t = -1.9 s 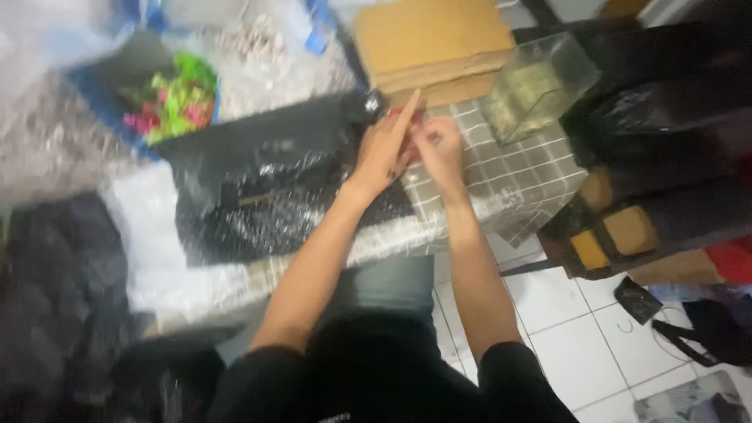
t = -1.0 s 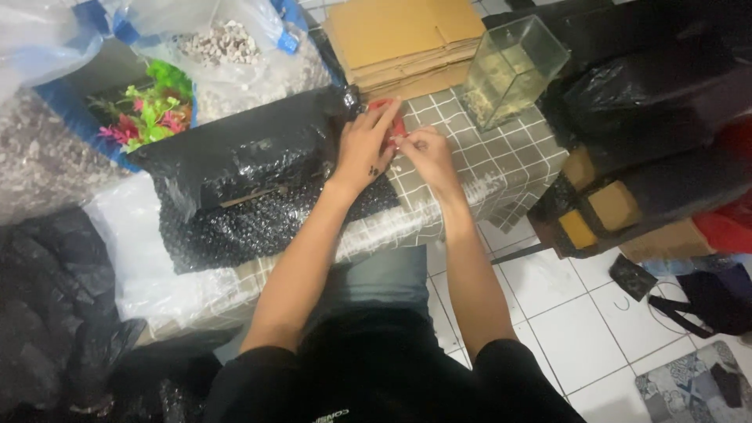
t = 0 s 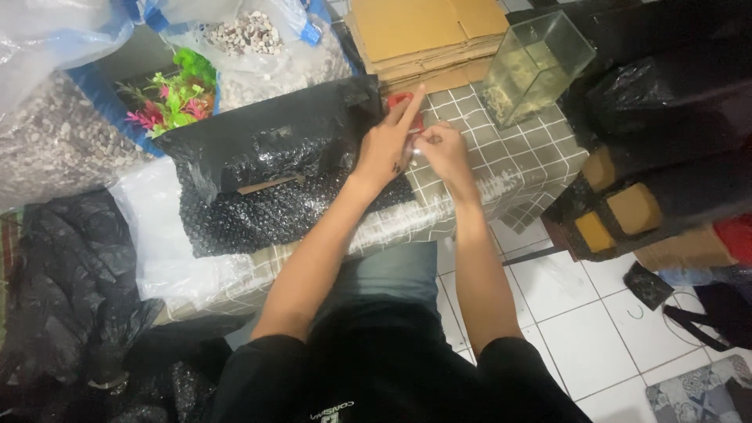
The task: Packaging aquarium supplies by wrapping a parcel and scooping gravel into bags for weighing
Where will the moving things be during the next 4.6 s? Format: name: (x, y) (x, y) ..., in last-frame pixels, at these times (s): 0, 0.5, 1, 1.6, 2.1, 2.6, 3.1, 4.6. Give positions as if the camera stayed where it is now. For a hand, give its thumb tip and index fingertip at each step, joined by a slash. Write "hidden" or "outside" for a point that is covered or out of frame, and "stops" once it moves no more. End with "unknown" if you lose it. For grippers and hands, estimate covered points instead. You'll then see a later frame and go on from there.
parcel in black bubble wrap: (280, 159) (280, 159) (280, 159) (280, 159) (280, 159) (265, 163) (269, 164) (265, 155)
left hand: (410, 146)/(423, 90) (414, 136)/(418, 91) (416, 133)/(422, 91) (412, 147)/(427, 98) (249, 170)/(250, 152) (273, 173)/(270, 160) (266, 175)/(264, 165) (264, 175)/(272, 173)
right hand: (416, 143)/(416, 144) (420, 143)/(418, 142) (419, 139)/(424, 142) (431, 131)/(433, 132) (315, 154)/(353, 100) (293, 170)/(316, 108) (307, 244)/(274, 195) (298, 160)/(269, 126)

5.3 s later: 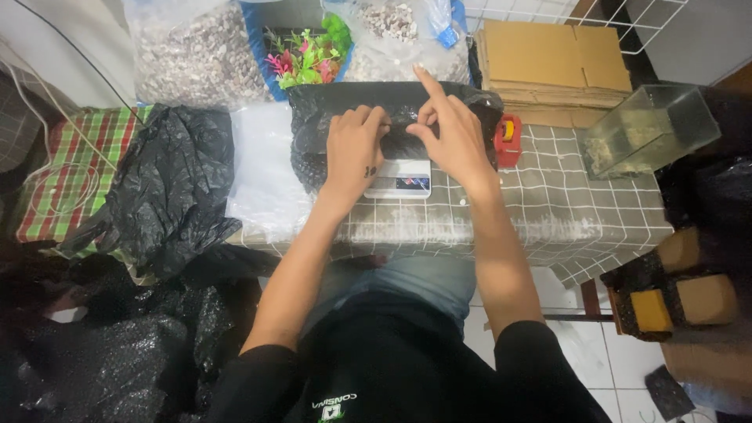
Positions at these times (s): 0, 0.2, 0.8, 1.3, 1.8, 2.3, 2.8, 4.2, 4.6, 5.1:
left hand: (378, 124)/(383, 127) (374, 128)/(384, 125) (396, 123)/(399, 131) (390, 117)/(395, 123) (391, 113)/(394, 119) (392, 116)/(390, 110) (394, 119)/(399, 124) (394, 128)/(399, 129) (391, 129)/(396, 131) (395, 123)/(397, 129)
right hand: (411, 127)/(416, 70) (411, 127)/(422, 59) (417, 124)/(414, 61) (408, 103)/(409, 63) (405, 113)/(402, 121) (408, 116)/(404, 124) (414, 116)/(409, 123) (415, 119)/(409, 124) (426, 116)/(413, 105) (419, 129)/(406, 123)

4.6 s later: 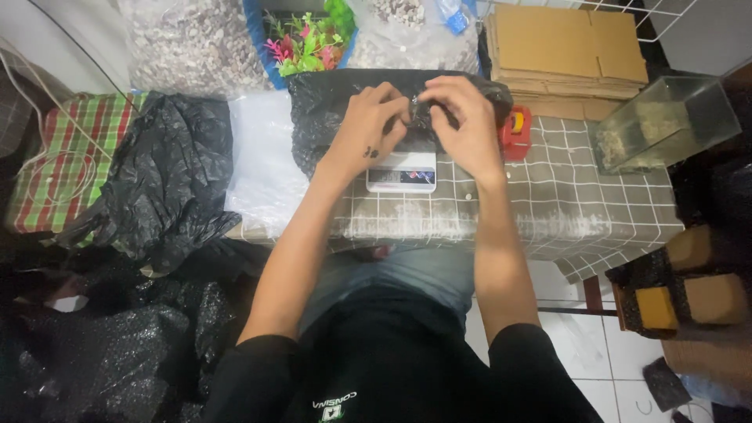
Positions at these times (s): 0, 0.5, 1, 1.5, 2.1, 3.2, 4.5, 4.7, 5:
left hand: (397, 123)/(402, 125) (401, 116)/(403, 123) (371, 126)/(384, 123) (332, 127)/(342, 117) (539, 137)/(566, 107) (519, 152)/(544, 120) (517, 152)/(538, 125) (522, 143)/(544, 119) (534, 160)/(549, 137)
right hand: (433, 109)/(421, 98) (426, 123)/(413, 116) (433, 125)/(440, 100) (481, 142)/(495, 138) (533, 133)/(532, 130) (525, 140)/(524, 150) (524, 153)/(524, 150) (532, 153)/(534, 154) (550, 140)/(571, 132)

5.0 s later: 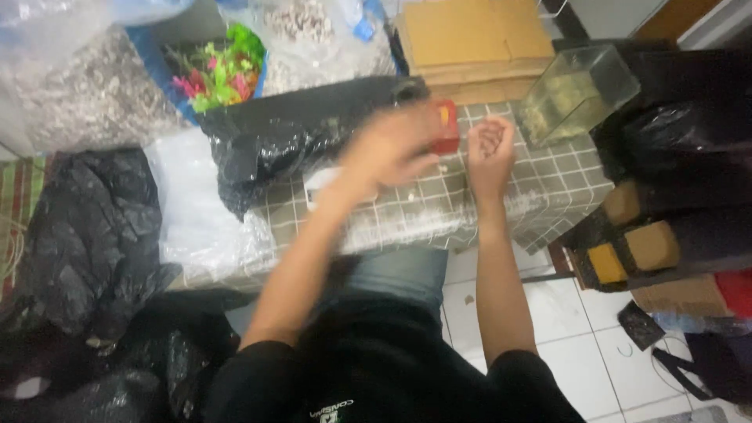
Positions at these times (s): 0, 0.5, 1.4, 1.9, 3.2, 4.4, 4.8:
parcel in black bubble wrap: (313, 129) (331, 92) (253, 121) (238, 134) (263, 139) (255, 138) (254, 139)
left hand: (449, 156)/(458, 131) (329, 142)/(287, 60) (171, 170)/(138, 138) (199, 174)/(194, 161) (245, 206)/(249, 171) (234, 159)/(233, 158) (248, 177)/(237, 161)
right hand: (472, 128)/(489, 117) (439, 113)/(466, 90) (238, 165)/(332, 91) (285, 146)/(314, 78) (258, 140)/(273, 52) (244, 137)/(279, 68) (240, 147)/(287, 73)

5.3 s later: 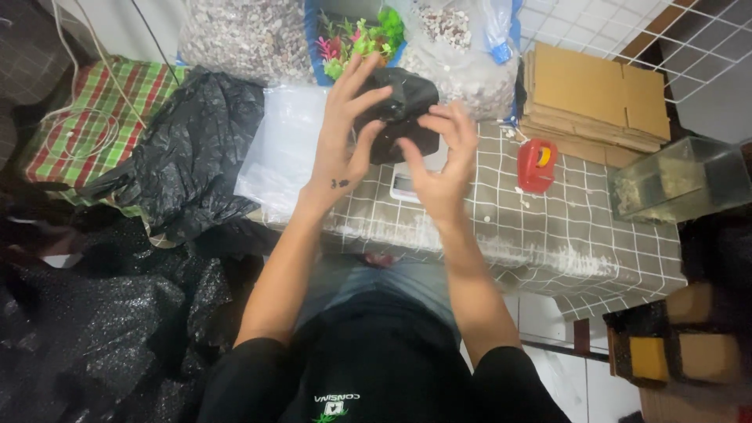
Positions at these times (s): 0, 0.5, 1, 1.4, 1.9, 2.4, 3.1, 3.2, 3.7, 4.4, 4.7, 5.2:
left hand: (376, 116)/(389, 92) (385, 111)/(404, 106) (374, 112)/(391, 124) (366, 107)/(392, 116) (372, 137)/(386, 126) (386, 126)/(385, 126) (388, 128)/(369, 99) (389, 126)/(370, 86) (394, 135)/(387, 113) (390, 132)/(387, 109) (392, 132)/(387, 110) (399, 131)/(388, 97)
right hand: (403, 137)/(452, 111) (412, 142)/(467, 109) (395, 147)/(408, 136) (399, 144)/(437, 125) (397, 128)/(450, 82) (399, 122)/(441, 74) (404, 125)/(455, 71) (404, 124)/(453, 75) (423, 130)/(421, 126) (401, 132)/(404, 131) stops

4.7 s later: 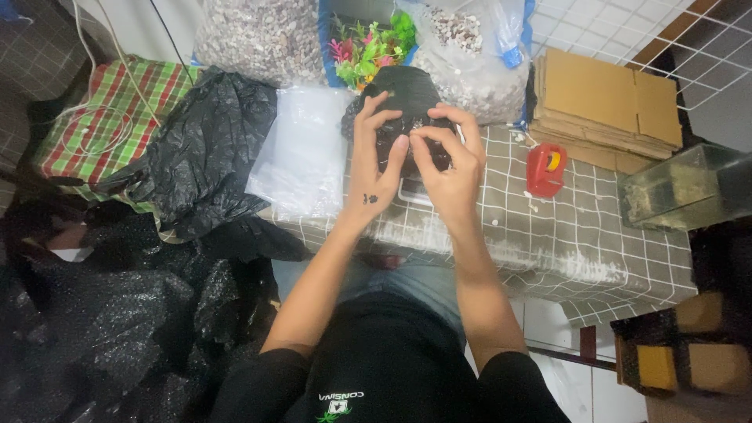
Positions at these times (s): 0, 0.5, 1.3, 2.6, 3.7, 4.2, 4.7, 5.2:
parcel in black bubble wrap: (399, 120) (400, 120) (398, 118) (418, 118) (421, 100) (402, 108) (408, 98) (423, 115)
left hand: (403, 134)/(399, 112) (410, 133)/(400, 100) (406, 135)/(361, 84) (385, 179)/(377, 84) (387, 120)/(389, 86) (410, 116)/(411, 90) (400, 126)/(368, 108) (410, 119)/(380, 74)
right hand: (414, 134)/(414, 132) (415, 136)/(414, 132) (414, 135)/(447, 100) (458, 126)/(475, 112) (398, 147)/(422, 113) (399, 139)/(435, 93) (395, 139)/(429, 95) (391, 139)/(421, 98)

